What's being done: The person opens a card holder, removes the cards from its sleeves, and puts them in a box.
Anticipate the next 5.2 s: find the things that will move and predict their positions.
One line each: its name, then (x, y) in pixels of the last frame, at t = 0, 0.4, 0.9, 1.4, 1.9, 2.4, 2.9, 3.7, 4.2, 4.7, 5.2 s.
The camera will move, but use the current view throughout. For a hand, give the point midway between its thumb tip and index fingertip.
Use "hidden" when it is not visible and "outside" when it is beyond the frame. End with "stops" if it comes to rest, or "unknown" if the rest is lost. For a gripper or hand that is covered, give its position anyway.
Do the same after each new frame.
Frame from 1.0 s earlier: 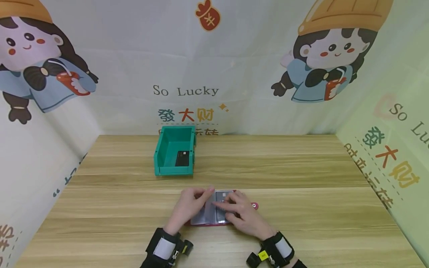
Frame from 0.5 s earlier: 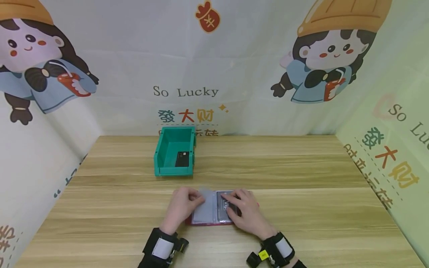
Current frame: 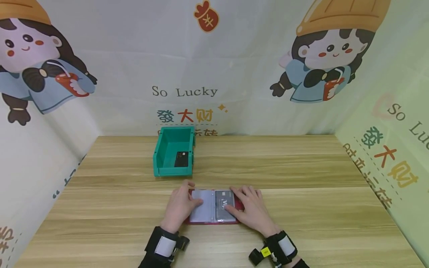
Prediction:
black VIP card: (225, 205) (225, 205) (225, 205) (224, 205) (225, 205) (224, 205) (221, 205) (218, 205) (213, 204) (210, 203) (209, 205)
left hand: (195, 189) (201, 196) (209, 195) (210, 194) (210, 195) (209, 196) (208, 195) (207, 196) (203, 195) (203, 191) (202, 191)

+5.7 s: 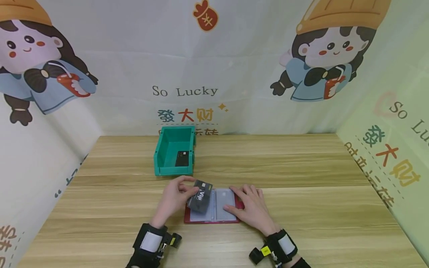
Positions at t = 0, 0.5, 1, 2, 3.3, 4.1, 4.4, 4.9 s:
black VIP card: (200, 196) (185, 174) (178, 157) (182, 156) stops
left hand: (193, 180) (179, 165) (171, 152) (175, 150) (179, 155) (208, 193) stops

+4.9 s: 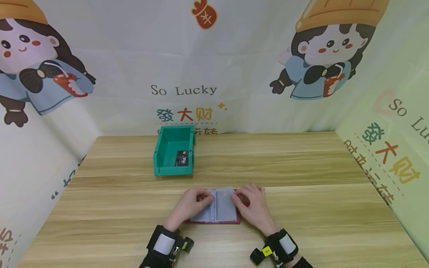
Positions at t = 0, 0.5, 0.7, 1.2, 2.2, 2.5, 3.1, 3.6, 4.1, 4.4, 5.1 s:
right hand: (226, 192) (224, 197) (219, 197) (212, 202) (223, 191) stops

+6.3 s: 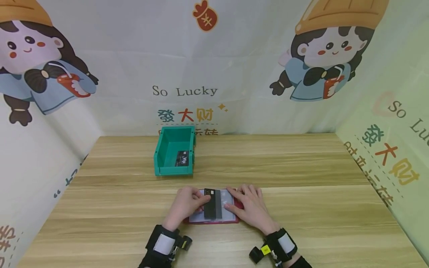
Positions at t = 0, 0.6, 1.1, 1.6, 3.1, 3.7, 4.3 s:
plain black chip card: (212, 204) (203, 196) (193, 178) (185, 161) (182, 156) stops
left hand: (203, 195) (193, 187) (182, 171) (174, 156) (177, 154) (177, 162) (184, 159)

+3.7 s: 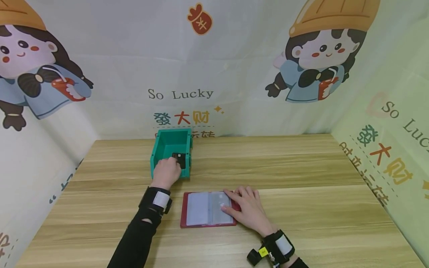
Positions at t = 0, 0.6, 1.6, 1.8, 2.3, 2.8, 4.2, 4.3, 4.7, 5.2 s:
left hand: (174, 164) (181, 162) (206, 202) (207, 203) (207, 202) (207, 200) (194, 193) (192, 191) (191, 189) (201, 198)

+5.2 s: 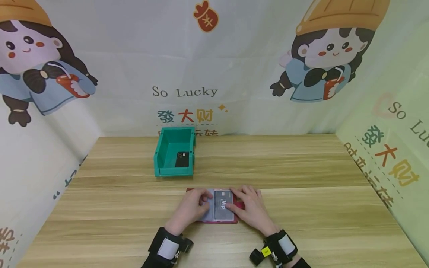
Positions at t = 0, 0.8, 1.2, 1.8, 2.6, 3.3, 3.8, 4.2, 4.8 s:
black VIP card: (223, 205) (223, 205) (223, 204) (223, 204) (222, 205) (221, 205) (220, 204) (220, 204) (213, 204)

